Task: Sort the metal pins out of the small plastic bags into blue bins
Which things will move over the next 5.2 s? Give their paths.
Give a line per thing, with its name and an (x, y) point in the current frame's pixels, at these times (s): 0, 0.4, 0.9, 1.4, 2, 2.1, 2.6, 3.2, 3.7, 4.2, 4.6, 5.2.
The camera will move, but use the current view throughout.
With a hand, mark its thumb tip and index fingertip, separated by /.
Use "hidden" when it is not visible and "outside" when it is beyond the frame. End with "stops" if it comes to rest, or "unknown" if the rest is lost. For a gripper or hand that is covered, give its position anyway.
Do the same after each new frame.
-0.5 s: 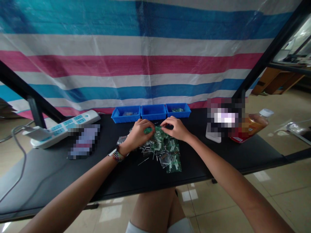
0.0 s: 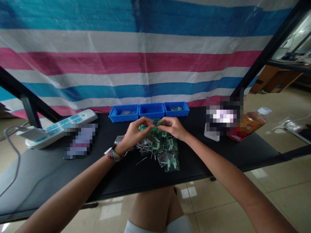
small green plastic bag of parts: (156, 123) (156, 123) (154, 123) (155, 126) (175, 109) (175, 109) (176, 109) (176, 109) (176, 109) (176, 109) (176, 109) hidden
small green plastic bag of parts: hidden hidden hidden hidden (160, 128) (160, 128) (158, 128) (156, 120) (156, 122) (155, 122) (158, 120) (176, 108)
left hand: (155, 126)/(152, 125) (154, 125)/(149, 126) (153, 123)/(151, 127) (153, 125)/(152, 127) (152, 132)/(154, 131) (151, 132)/(155, 132) (151, 133)/(155, 133) (154, 124)/(152, 127) (150, 122)/(149, 134) (151, 120)/(150, 123) (151, 123)/(151, 128) (151, 128)/(153, 123)
right hand: (157, 128)/(158, 127) (156, 127)/(160, 126) (158, 126)/(155, 125) (156, 125)/(157, 124) (175, 111)/(173, 106) (174, 113)/(171, 108) (161, 129)/(158, 120) (158, 123)/(159, 117) (157, 124)/(160, 124) (161, 123)/(157, 114) (161, 120)/(162, 118) (167, 118)/(162, 119)

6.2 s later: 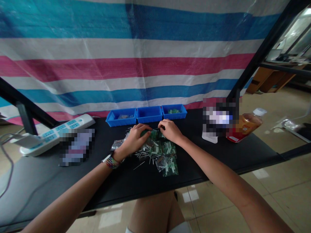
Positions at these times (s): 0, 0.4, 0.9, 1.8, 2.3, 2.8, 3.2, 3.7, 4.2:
small green plastic bag of parts: hidden hidden hidden hidden (152, 134) (152, 134) (154, 134) (157, 123) (152, 129)
left hand: (150, 132)/(152, 131) (150, 129)/(151, 129) (148, 128)/(147, 132) (148, 128)/(149, 131) (145, 125)/(146, 128) (149, 133)/(151, 132) (149, 134)/(151, 134) (147, 130)/(152, 123) (148, 128)/(148, 128)
right hand: (162, 128)/(159, 130) (155, 126)/(156, 126) (153, 128)/(157, 126) (154, 128)/(158, 126) (160, 118)/(159, 114) (156, 131)/(156, 130) (159, 129)/(159, 131) (160, 119)/(163, 120) (155, 126)/(154, 126)

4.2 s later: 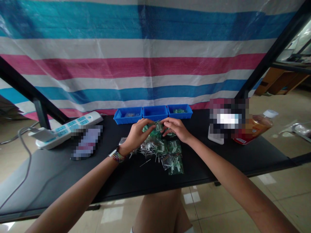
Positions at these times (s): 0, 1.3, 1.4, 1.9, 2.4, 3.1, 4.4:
small green plastic bag of parts: (159, 126) (159, 124) (164, 118) (179, 111) stops
small green plastic bag of parts: (171, 131) (171, 131) (171, 131) (171, 131) (171, 131) (159, 126) (157, 128)
left hand: (155, 126)/(154, 126) (157, 129)/(155, 123) (155, 127)/(155, 122) (157, 136)/(159, 135) (157, 134)/(158, 135) (158, 128)/(157, 122) (157, 130)/(153, 125)
right hand: (162, 124)/(160, 124) (160, 125)/(164, 126) (167, 118)/(169, 119) (182, 113)/(183, 112) (169, 134)/(169, 130) (159, 123)/(158, 125) (156, 131)/(160, 130)

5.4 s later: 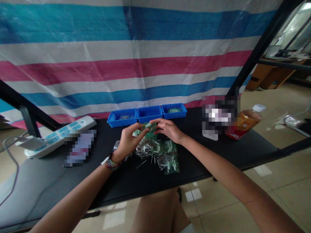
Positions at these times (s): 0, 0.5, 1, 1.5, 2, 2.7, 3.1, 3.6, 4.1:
small green plastic bag of parts: (151, 127) (171, 107) (173, 111) stops
thin metal pin: (173, 135) (173, 135) (173, 135) (173, 135) (155, 131) (152, 130) (152, 130) (152, 130) hidden
left hand: (148, 130)/(146, 131) (148, 131)/(146, 135) (148, 132)/(147, 136) (150, 136)/(152, 136) (151, 134)/(153, 132) (148, 130)/(148, 134) (149, 131)/(148, 133) (147, 129)/(146, 137) (146, 130)/(146, 138)
right hand: (156, 125)/(152, 123) (173, 107)/(173, 108) (176, 112)/(172, 110) (176, 136)/(176, 135) (155, 133)/(157, 130) (154, 130)/(157, 129) (154, 128)/(156, 129) (154, 131)/(158, 129) (163, 117)/(161, 116)

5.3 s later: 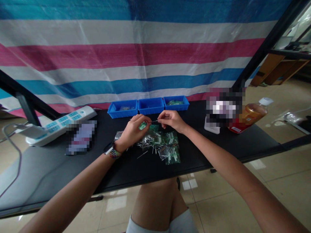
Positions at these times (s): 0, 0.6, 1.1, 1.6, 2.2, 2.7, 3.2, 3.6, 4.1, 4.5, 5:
small clear bag of pins: hidden hidden hidden hidden hidden hidden hidden hidden (151, 127) (153, 122) (151, 120)
left hand: (149, 123)/(151, 123) (150, 122)/(150, 125) (150, 122)/(149, 124) (150, 122)/(149, 128) (150, 122)/(149, 126) (147, 119)/(148, 123) (149, 131)/(153, 128) (150, 126)/(151, 127) (149, 123)/(151, 124) (150, 124)/(155, 119) (151, 123)/(150, 115)
right hand: (156, 122)/(159, 120) (157, 121)/(160, 118) (156, 119)/(159, 121) (156, 120)/(159, 120) (156, 121)/(159, 119) (161, 110)/(159, 103) (156, 123)/(157, 124) (153, 134)/(154, 129) (155, 127)/(153, 128) (153, 121)/(153, 115) (153, 120)/(154, 121)

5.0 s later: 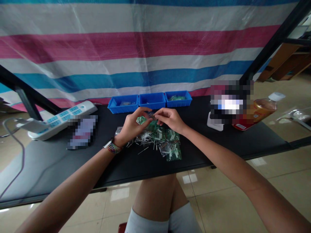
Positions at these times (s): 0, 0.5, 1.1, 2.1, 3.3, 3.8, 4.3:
small clear bag of pins: (152, 115) (153, 119) (127, 100) (124, 103) (124, 103) (124, 103) hidden
small clear bag of pins: hidden hidden (142, 134) (151, 119) (153, 117) (154, 114) (141, 103)
left hand: (152, 119)/(151, 111) (150, 118)/(153, 117) (130, 102)/(123, 99) (148, 119)/(153, 114) (150, 117)/(151, 117) (143, 116)/(154, 111) (138, 107)/(139, 106)
right hand: (153, 116)/(154, 117) (154, 116)/(156, 113) (149, 137)/(144, 133) (154, 120)/(153, 113) (154, 118)/(153, 117) (154, 115)/(156, 118) (153, 122)/(153, 123)

